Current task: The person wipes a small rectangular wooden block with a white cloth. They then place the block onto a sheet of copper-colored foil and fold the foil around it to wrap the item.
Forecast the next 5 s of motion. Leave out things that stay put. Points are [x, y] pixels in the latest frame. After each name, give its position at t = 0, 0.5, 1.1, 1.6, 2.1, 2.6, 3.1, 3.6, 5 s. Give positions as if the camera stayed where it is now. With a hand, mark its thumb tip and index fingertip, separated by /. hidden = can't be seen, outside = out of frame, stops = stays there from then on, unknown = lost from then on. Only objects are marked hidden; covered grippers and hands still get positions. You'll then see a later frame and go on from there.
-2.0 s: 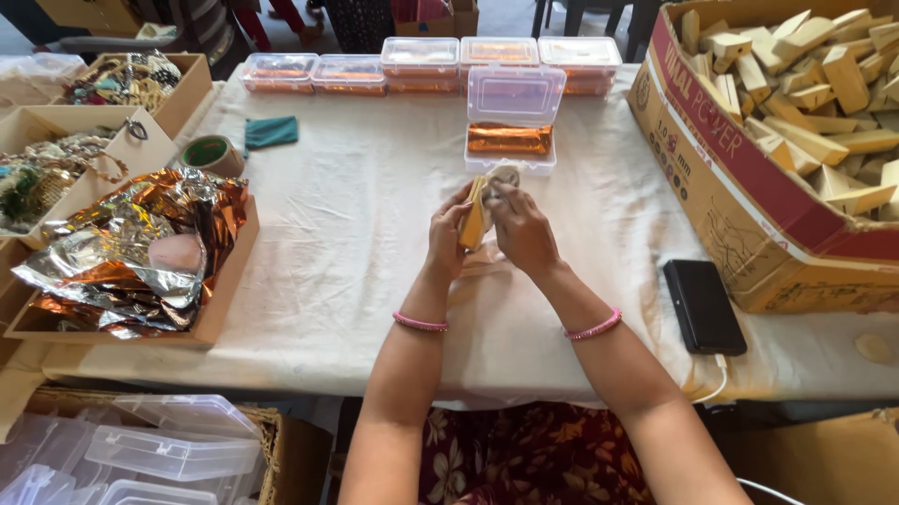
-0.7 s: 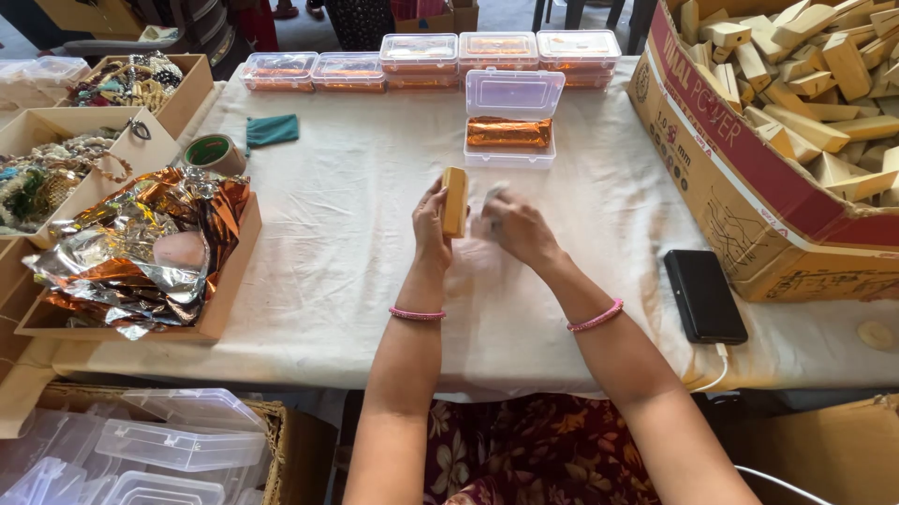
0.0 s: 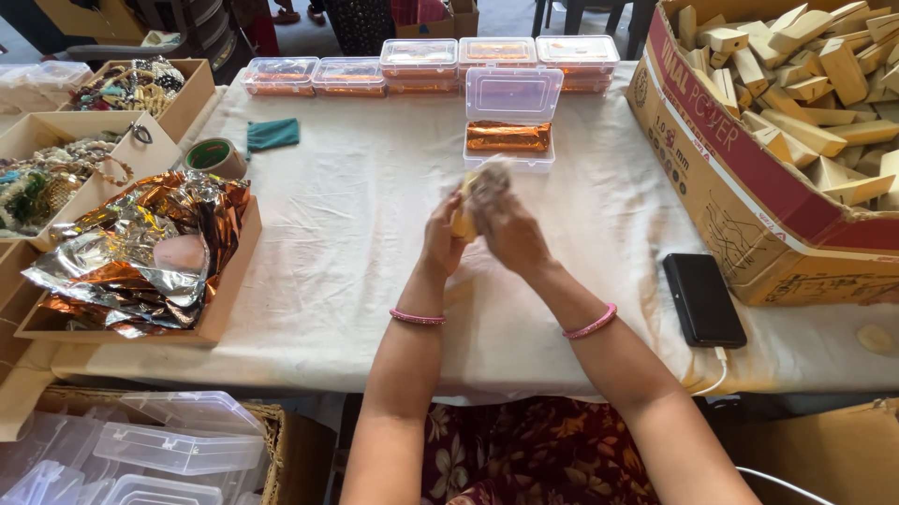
small wooden block: [465, 210] [479, 210] [469, 207] [470, 218] [458, 204] [472, 211] [473, 212] [473, 215] [469, 190]
white cloth: [489, 185] [515, 172] [499, 196] [495, 171] [489, 189] [502, 177] [499, 172] [501, 169] [460, 200]
left hand: [453, 196]/[467, 181] [479, 202]/[478, 182] [480, 201]/[441, 173] [463, 196]/[475, 185] [440, 193]/[453, 174] [461, 195]/[471, 179] [463, 195]/[475, 180] [467, 198]/[478, 180] [449, 197]/[465, 183]
right hand: [478, 215]/[476, 189] [504, 196]/[502, 184] [492, 209]/[490, 199] [471, 213]/[481, 170] [482, 217]/[479, 199] [490, 205]/[489, 187] [488, 206]/[482, 184] [489, 205]/[484, 181] [464, 230]/[451, 210]

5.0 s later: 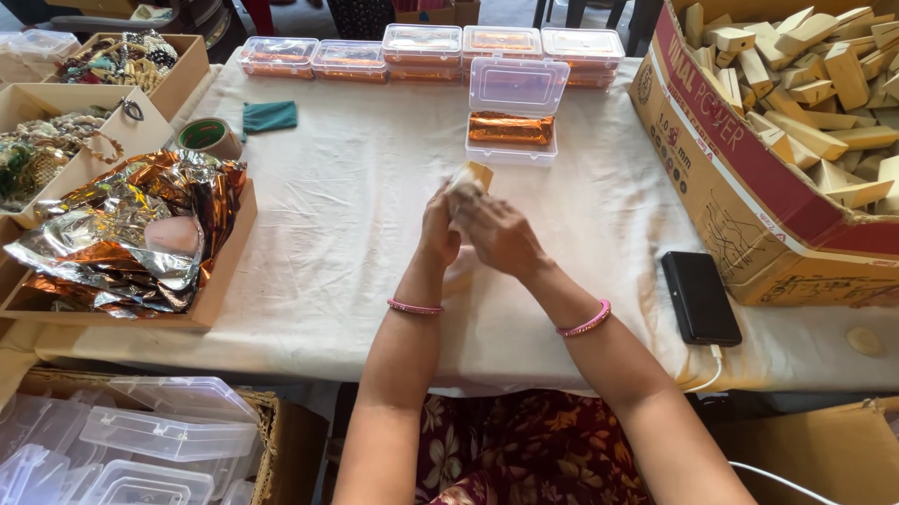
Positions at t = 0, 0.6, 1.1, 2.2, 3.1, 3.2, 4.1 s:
small wooden block: [472, 184] [482, 211] [480, 203] [463, 212] [461, 202] [458, 202] [474, 204]
white cloth: [464, 194] [507, 206] [502, 204] [479, 185] [490, 180] [485, 181] [505, 169]
left hand: [451, 190]/[468, 177] [487, 200]/[490, 180] [486, 203]/[489, 183] [457, 188]/[467, 167] [452, 188]/[468, 175] [449, 187]/[465, 175] [464, 186]/[480, 178]
right hand: [467, 224]/[455, 203] [519, 192]/[510, 178] [511, 190]/[506, 178] [484, 210]/[468, 193] [484, 205]/[479, 180] [480, 207]/[474, 183] [495, 197]/[494, 163]

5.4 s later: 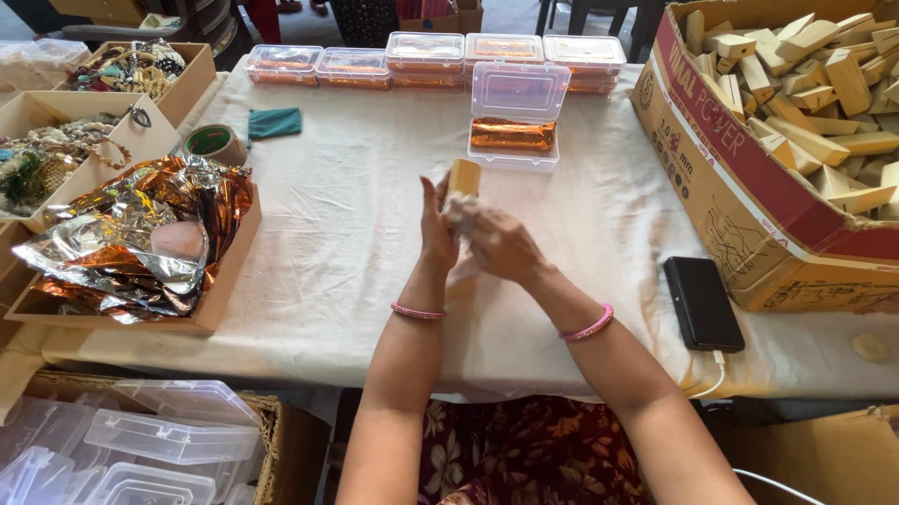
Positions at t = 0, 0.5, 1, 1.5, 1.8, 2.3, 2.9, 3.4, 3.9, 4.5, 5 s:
small wooden block: [462, 185] [460, 203] [460, 199] [485, 209] [480, 220] [440, 187] [450, 188] [446, 187] [445, 190] [446, 192] [460, 211]
white cloth: [462, 213] [477, 194] [483, 188] [509, 167] [496, 206] [450, 215] [447, 212] [445, 212] [448, 218] [447, 218] [478, 189]
left hand: [420, 181]/[454, 169] [448, 192]/[463, 174] [446, 189]/[459, 174] [484, 199]/[489, 180] [495, 229]/[467, 192] [417, 177]/[426, 176] [429, 181]/[447, 176] [426, 186]/[435, 167] [419, 184]/[436, 169] [427, 188]/[437, 173] [448, 194]/[460, 179]
right hand: [472, 234]/[454, 216] [483, 221]/[471, 197] [485, 213]/[476, 193] [511, 195]/[505, 162] [497, 214]/[491, 201] [459, 244]/[445, 225] [457, 242]/[446, 227] [458, 245]/[440, 224] [459, 246]/[442, 230] [456, 247]/[441, 231] [479, 216]/[472, 195]

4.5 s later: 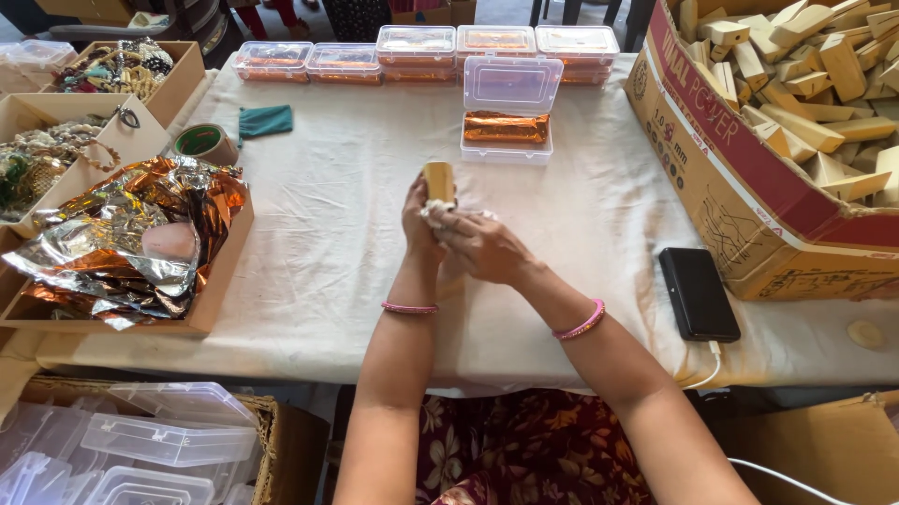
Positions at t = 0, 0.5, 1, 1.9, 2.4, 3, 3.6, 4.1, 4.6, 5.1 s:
small wooden block: [440, 187] [454, 205] [460, 205] [443, 185] [450, 189] [449, 194] [457, 199] [457, 201] [462, 195] [477, 189]
white cloth: [440, 213] [471, 182] [480, 174] [444, 212] [454, 202] [458, 202] [479, 189] [473, 192] [460, 216] [496, 124]
left hand: [420, 183]/[430, 166] [441, 188]/[453, 172] [443, 178]/[467, 171] [394, 181]/[435, 169] [425, 175]/[449, 170] [405, 178]/[442, 167] [448, 180]/[453, 168] [442, 182]/[458, 172] [436, 178]/[464, 179] [468, 150]/[484, 157]
right hand: [450, 243]/[434, 227] [473, 211]/[465, 189] [478, 202]/[472, 174] [458, 232]/[436, 213] [472, 226]/[445, 208] [472, 227]/[451, 209] [488, 207]/[480, 180] [482, 212]/[471, 194] [470, 235]/[460, 222] [512, 132]/[506, 109]

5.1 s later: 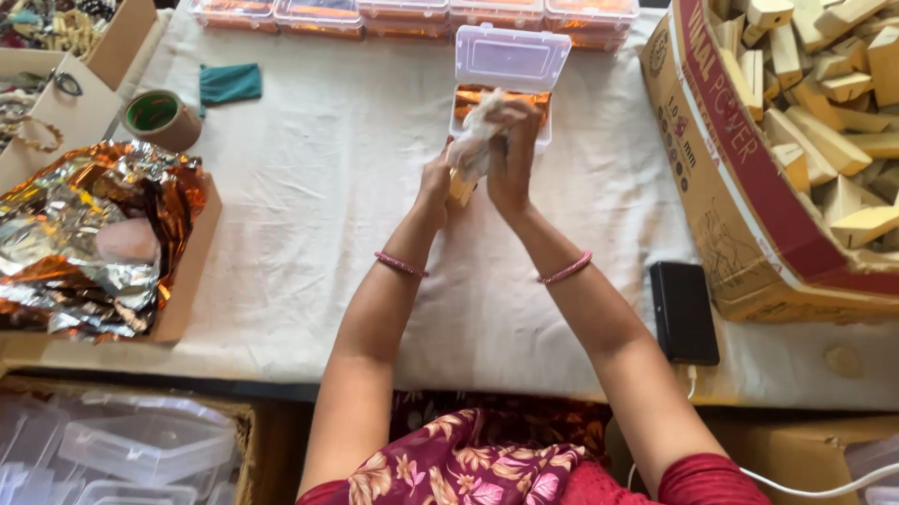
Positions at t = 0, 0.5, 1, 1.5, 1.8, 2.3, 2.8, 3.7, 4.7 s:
small wooden block: [462, 182] [454, 192] [448, 183] [457, 184] [457, 183] [455, 180] [455, 180] [466, 156] [440, 159]
white cloth: [480, 130] [462, 164] [457, 161] [465, 172] [467, 158] [471, 147] [475, 137] [492, 148] [442, 175]
left hand: [454, 140]/[471, 147] [436, 147]/[466, 147] [440, 154]/[457, 139] [453, 163]/[467, 148] [431, 138]/[467, 146] [423, 141]/[468, 144] [427, 139]/[472, 143] [462, 159]/[464, 135] [416, 137]/[438, 126]
right hand: [498, 138]/[492, 117] [458, 184]/[470, 166] [460, 175]/[462, 158] [476, 185]/[467, 175] [473, 173]/[462, 158] [473, 173]/[472, 146] [476, 163]/[473, 136] [499, 167]/[492, 143] [457, 195]/[442, 180]

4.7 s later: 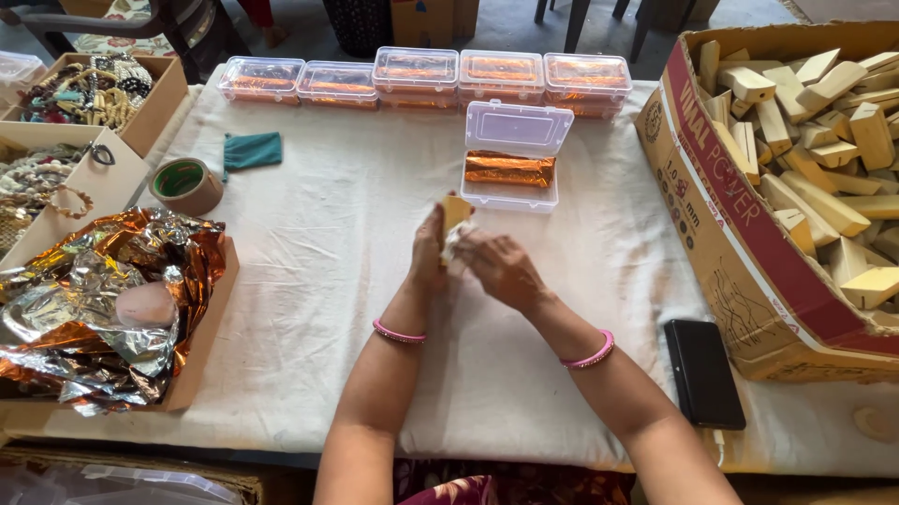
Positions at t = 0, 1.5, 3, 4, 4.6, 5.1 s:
small wooden block: [454, 224] [468, 230] [478, 236] [477, 248] stops
white cloth: [458, 241] [471, 237] [497, 230] [504, 216] [485, 219] [490, 217]
left hand: [430, 205]/[451, 194] [457, 220]/[471, 205] [488, 248]/[460, 200] [473, 220]/[479, 200] [469, 225]/[481, 199] [470, 219]/[488, 208]
right hand: [472, 259]/[458, 246] [478, 255]/[473, 230] [502, 233]/[498, 221] [512, 230]/[500, 218] [496, 241]/[487, 219] [485, 242]/[491, 208]

